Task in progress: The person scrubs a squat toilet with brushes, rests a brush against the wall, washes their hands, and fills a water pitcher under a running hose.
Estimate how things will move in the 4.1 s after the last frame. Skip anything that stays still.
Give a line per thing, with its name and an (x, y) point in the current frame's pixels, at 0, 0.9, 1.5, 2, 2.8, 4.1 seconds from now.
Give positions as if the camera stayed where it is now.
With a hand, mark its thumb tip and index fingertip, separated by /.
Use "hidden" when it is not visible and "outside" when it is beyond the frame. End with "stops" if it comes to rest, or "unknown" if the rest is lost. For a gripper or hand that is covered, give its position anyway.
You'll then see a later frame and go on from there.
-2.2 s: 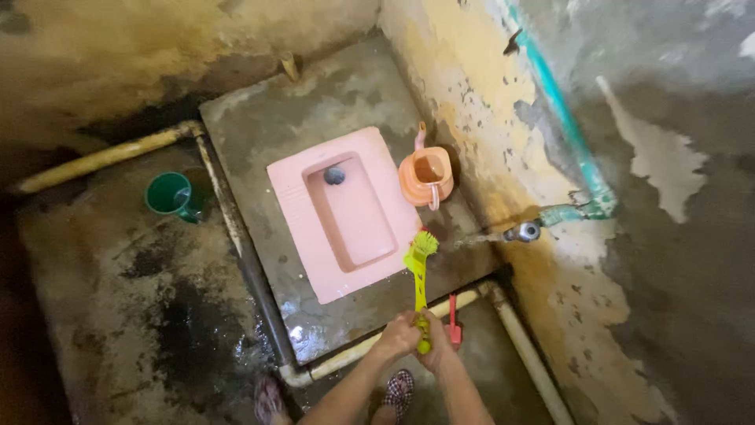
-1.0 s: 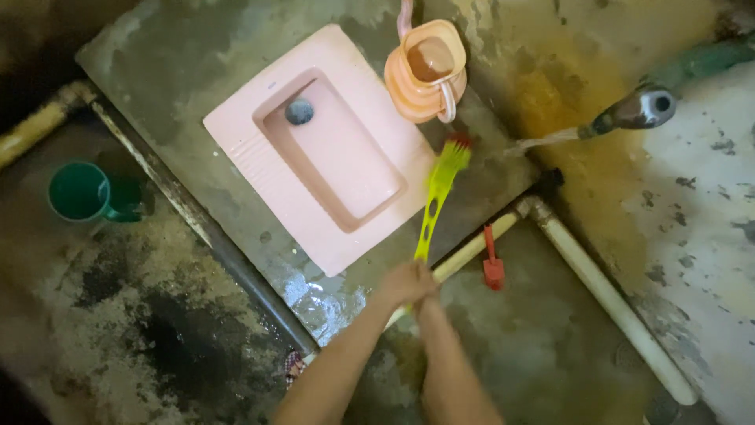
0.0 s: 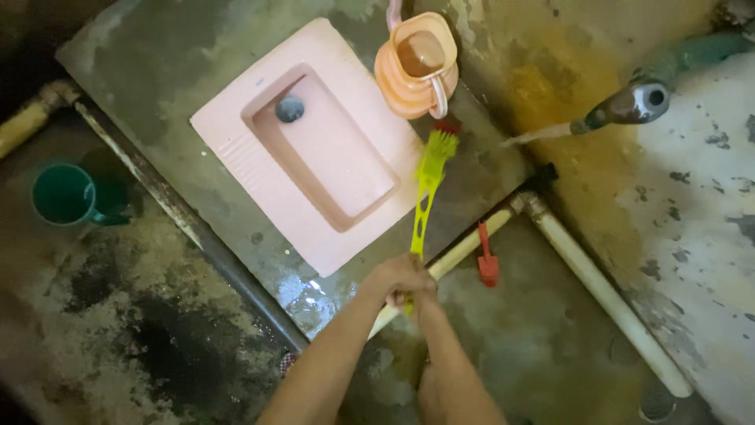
long lime-green toilet brush: (422, 216) (413, 193) (440, 205) (415, 272) (338, 256) (343, 187)
left hand: (431, 286)/(416, 283) (418, 242)/(409, 249) (439, 256)/(431, 257) (434, 350)/(413, 331) (347, 303)/(331, 280) (377, 220)/(366, 225)
right hand: (411, 258)/(401, 272) (412, 229)/(398, 243) (436, 242)/(424, 253) (419, 307)/(408, 325) (353, 282)/(344, 289) (376, 267)/(373, 268)

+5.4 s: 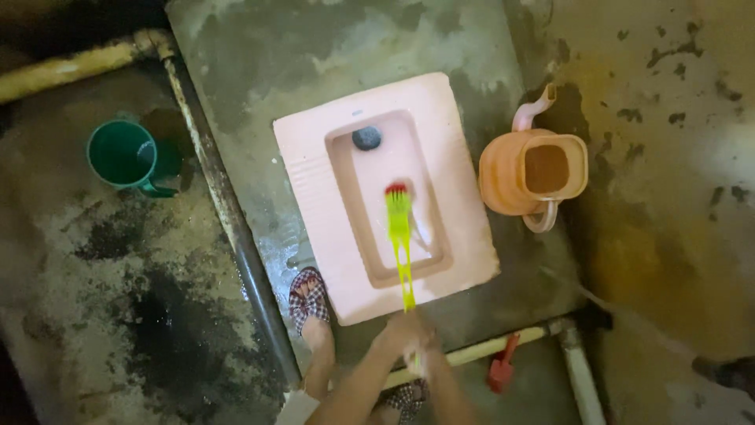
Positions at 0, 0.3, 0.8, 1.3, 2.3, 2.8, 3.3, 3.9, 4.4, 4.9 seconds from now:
long lime-green toilet brush: (405, 272) (403, 240) (404, 295) (399, 251) (449, 211) (468, 11) outside outside outside outside
left hand: (426, 337)/(421, 337) (425, 298)/(416, 293) (429, 358)/(417, 353) (431, 311)/(422, 308) (444, 229)/(451, 200) (453, 56)/(457, 10) outside outside outside outside
right hand: (405, 307)/(400, 305) (409, 315)/(403, 311) (410, 300)/(401, 296) (420, 287)/(406, 290) (466, 223)/(482, 212) outside outside outside outside outside

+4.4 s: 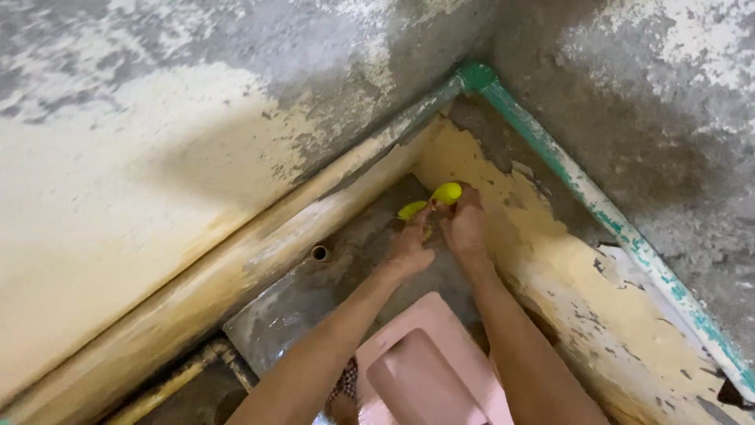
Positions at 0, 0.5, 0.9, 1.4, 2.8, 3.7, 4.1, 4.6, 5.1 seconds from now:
long lime-green toilet brush: (434, 201) (443, 190) (443, 178) (441, 175) (348, 253) (430, 246) (440, 227) (440, 195) (421, 236)
left hand: (426, 249)/(427, 204) (435, 238)/(435, 195) (439, 235)/(430, 188) (432, 235)/(422, 193) (353, 251)/(339, 232) (432, 293)/(439, 265) (445, 266)/(454, 244) (437, 232)/(456, 208) (433, 265)/(446, 245)
right hand: (442, 205)/(454, 186) (449, 182)/(469, 171) (455, 164)/(473, 152) (452, 154)/(474, 138) (359, 257)/(363, 243) (436, 245)/(428, 248) (451, 229)/(444, 233) (454, 194)/(445, 198) (442, 238)/(437, 238)

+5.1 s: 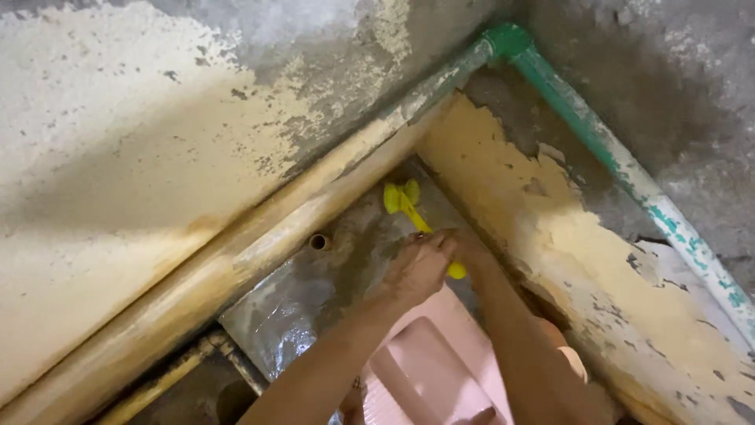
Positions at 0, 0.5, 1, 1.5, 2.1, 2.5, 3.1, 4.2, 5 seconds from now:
long lime-green toilet brush: (422, 227) (428, 255) (404, 303) (392, 311) (411, 278) (420, 173) (451, 108) (376, 92) (376, 92)
left hand: (438, 263)/(453, 239) (424, 312)/(436, 280) (404, 362)/(405, 331) (399, 379)/(397, 335) (417, 342)/(416, 293) (425, 235)/(431, 182) (450, 130)/(439, 94) (419, 349)/(410, 324) outside
right hand: (445, 226)/(439, 226) (436, 272)/(431, 266) (413, 336)/(405, 317) (405, 333)/(393, 324) (421, 293)/(420, 295) (426, 181)/(423, 188) (458, 89)/(437, 95) (455, 311)/(445, 307) outside

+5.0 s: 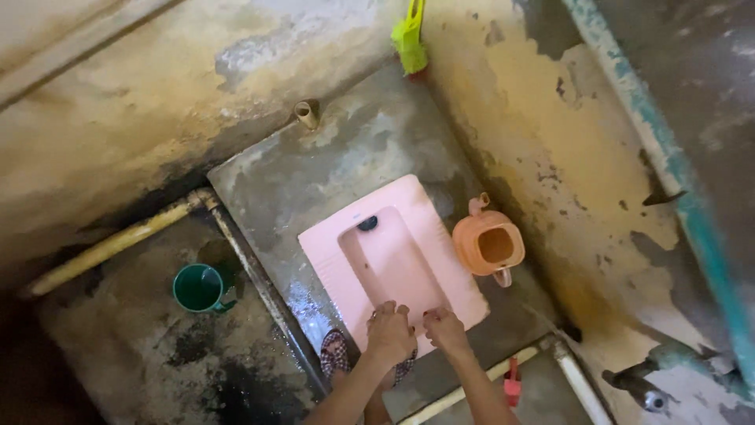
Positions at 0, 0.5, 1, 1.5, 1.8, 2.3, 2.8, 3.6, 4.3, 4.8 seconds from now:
small red brush: (512, 385) (512, 385) (512, 385) (512, 385) (512, 385) (512, 385) (512, 385) (522, 384) (527, 392) (486, 388)
orange plastic water pitcher with spout: (487, 242) (487, 242) (486, 227) (501, 267) (529, 303) (539, 304) (547, 304) (535, 305) stops
left hand: (410, 332)/(403, 313) (395, 366)/(390, 347) (451, 335)/(445, 321) (465, 373)/(457, 361) (448, 381)/(440, 365) (445, 390)/(438, 374) (457, 397)/(450, 380) (488, 385)/(474, 375) (496, 404)/(480, 393) outside/(469, 415)
right hand: (427, 320)/(425, 317) (434, 331)/(436, 332) (500, 267)/(503, 278) (511, 291)/(510, 291) (547, 326)/(549, 325) (573, 328)/(573, 329) (576, 336)/(574, 339) (526, 344)/(514, 347) (508, 404)/(510, 408) (501, 396)/(495, 399)

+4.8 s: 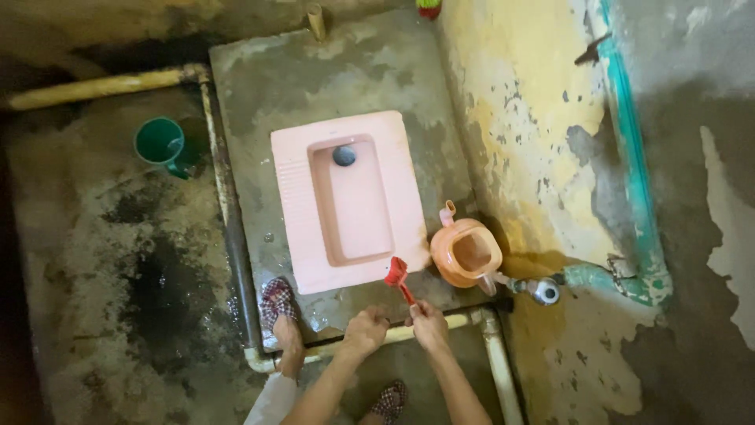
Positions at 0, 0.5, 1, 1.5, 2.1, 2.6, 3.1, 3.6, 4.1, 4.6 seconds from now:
small red brush: (401, 281) (399, 260) (345, 203) (334, 136) (365, 62) (386, 14) outside stops
left hand: (382, 320)/(381, 312) (379, 304)/(380, 298) (322, 249)/(321, 245) (321, 195)/(319, 192) (346, 99)/(344, 102) (365, 56)/(360, 60) (364, 57)/(361, 63) (349, 86)/(351, 80) (374, 168)/(375, 155) (380, 209)/(384, 192)
right hand: (414, 306)/(409, 311) (413, 294)/(407, 299) (362, 227)/(360, 233) (353, 165)/(350, 170) (380, 96)/(378, 100) (397, 30)/(396, 35) (404, 19)/(414, 12) (372, 108)/(375, 99) (401, 192)/(402, 186) (405, 227)/(402, 225)

